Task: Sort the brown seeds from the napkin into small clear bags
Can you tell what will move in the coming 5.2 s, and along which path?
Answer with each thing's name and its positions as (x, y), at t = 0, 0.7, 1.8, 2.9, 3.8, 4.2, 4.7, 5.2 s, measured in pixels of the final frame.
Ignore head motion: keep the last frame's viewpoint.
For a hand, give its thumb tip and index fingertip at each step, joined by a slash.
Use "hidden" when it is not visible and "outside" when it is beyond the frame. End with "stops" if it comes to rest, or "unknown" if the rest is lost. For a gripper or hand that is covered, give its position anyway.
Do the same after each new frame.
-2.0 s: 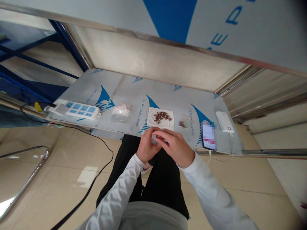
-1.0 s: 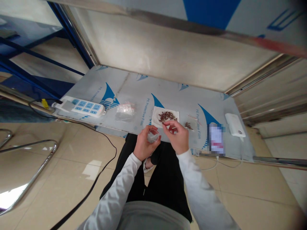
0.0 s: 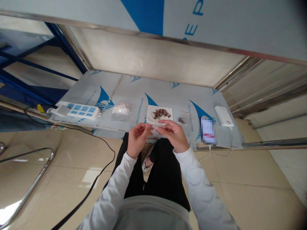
small clear zip bag: (154, 134) (154, 135) (157, 139) (182, 116) stops
small clear zip bag: hidden hidden hidden hidden (134, 121) (142, 132) (147, 134) (149, 135)
left hand: (152, 126)/(151, 127) (151, 129)/(150, 129) (158, 136)/(158, 135) (137, 124)/(140, 125) (136, 128)/(138, 123) (144, 135)/(145, 131) (147, 133)/(147, 132) (148, 137)/(148, 138)
right hand: (158, 129)/(158, 122) (158, 130)/(157, 129) (162, 136)/(162, 138) (189, 112)/(191, 114) (137, 126)/(141, 118) (145, 130)/(144, 125) (150, 137)/(149, 130) (156, 136)/(152, 136)

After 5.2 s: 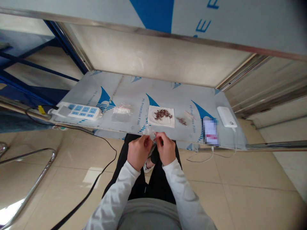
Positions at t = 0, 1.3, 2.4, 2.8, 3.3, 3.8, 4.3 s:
small clear zip bag: (151, 137) (140, 142) (150, 138) (150, 137) (153, 140) (147, 134) (148, 133)
left hand: (149, 139)/(150, 139) (146, 143)/(143, 138) (156, 138)/(154, 133) (156, 142)/(152, 133) (150, 132)/(150, 134) (141, 133)/(141, 133) (142, 131)/(142, 132)
right hand: (158, 137)/(153, 137) (161, 120)/(160, 120) (152, 139)/(150, 137) (150, 144)/(148, 143) (160, 126)/(158, 126) (157, 119)/(156, 118) (158, 118)/(158, 118)

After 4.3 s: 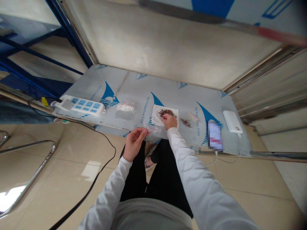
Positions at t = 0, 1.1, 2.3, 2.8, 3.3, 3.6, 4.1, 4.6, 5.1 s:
small clear zip bag: (153, 133) (160, 139) (162, 146) (162, 146) (163, 149) (165, 147) (190, 121) stops
small clear zip bag: hidden hidden hidden hidden hidden hidden hidden (124, 113) (151, 138)
left hand: (147, 131)/(147, 132) (156, 138)/(156, 133) (160, 142)/(159, 141) (158, 143)/(157, 142) (167, 147)/(164, 150) (164, 144)/(167, 147) (130, 116)/(129, 115) (128, 116)/(126, 113) (150, 139)/(145, 131)
right hand: (163, 118)/(162, 118) (165, 139)/(161, 138) (168, 144)/(166, 141) (167, 145)/(166, 144) (169, 146)/(167, 146) (170, 147)/(168, 147) (197, 115)/(200, 116) (187, 129)/(189, 125) (158, 136)/(154, 134)

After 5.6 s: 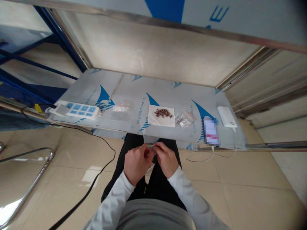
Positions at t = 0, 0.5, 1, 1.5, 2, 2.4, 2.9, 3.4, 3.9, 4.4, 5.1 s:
small clear zip bag: (151, 148) (149, 151) (145, 153) (143, 143) (149, 136) (145, 138) (140, 138) (139, 137) (148, 144) (144, 143) (130, 145)
left hand: (149, 151)/(148, 155) (152, 150)/(152, 143) (149, 152)/(147, 148) (148, 142)/(145, 139) (155, 137)/(153, 133) (151, 136)/(147, 134) (146, 137)/(141, 134) (144, 135)/(139, 133) (153, 144)/(151, 140) (148, 141)/(144, 138) (136, 142)/(132, 140)
right hand: (156, 151)/(150, 150) (152, 147)/(151, 147) (162, 115)/(160, 114) (161, 115)/(161, 114) (153, 137)/(151, 134) (158, 119)/(157, 117) (159, 116)/(158, 115) (160, 115)/(159, 114) (149, 144)/(147, 141) (147, 114)/(146, 113) (133, 108)/(132, 107)

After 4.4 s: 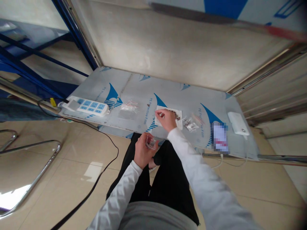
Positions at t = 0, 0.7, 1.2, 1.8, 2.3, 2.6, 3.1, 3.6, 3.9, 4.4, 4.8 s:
small clear zip bag: (152, 144) (136, 143) (157, 138) (180, 140) (182, 148) (181, 146) (183, 144) (179, 143) (178, 140) (196, 123) (198, 124)
left hand: (156, 142)/(152, 139) (144, 142)/(139, 140) (160, 140)/(158, 135) (170, 136)/(167, 135) (171, 139)/(169, 139) (174, 142)/(172, 140) (173, 138)/(172, 138) (168, 133)/(169, 139) (166, 130)/(168, 138) (141, 116)/(140, 116) (126, 110)/(122, 107)
right hand: (155, 115)/(154, 114) (140, 107)/(139, 107) (156, 141)/(155, 140) (175, 139)/(175, 132) (177, 140)/(174, 139) (178, 142)/(175, 143) (179, 139)/(177, 139) (179, 135)/(173, 138) (177, 133)/(172, 136) (197, 115)/(199, 115) (199, 119)/(204, 115)

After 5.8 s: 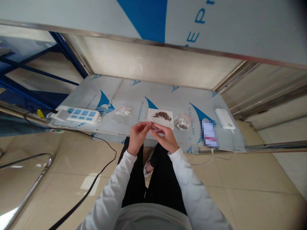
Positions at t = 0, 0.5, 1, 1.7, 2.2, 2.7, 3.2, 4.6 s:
small clear zip bag: (150, 132) (152, 138) (154, 140) (155, 141) (158, 139) (149, 137) (147, 135) (151, 131)
left hand: (152, 125)/(152, 125) (155, 128)/(154, 132) (155, 136)/(154, 137) (152, 139)/(149, 143) (163, 143)/(162, 128) (156, 136)/(151, 131) (154, 134)/(150, 130) (158, 130)/(154, 126)
right hand: (151, 130)/(149, 123) (154, 133)/(152, 128) (155, 138)/(152, 136) (161, 138)/(158, 134) (159, 136)/(154, 136) (165, 119)/(163, 116) (166, 118)/(163, 117) (166, 121)/(164, 118)

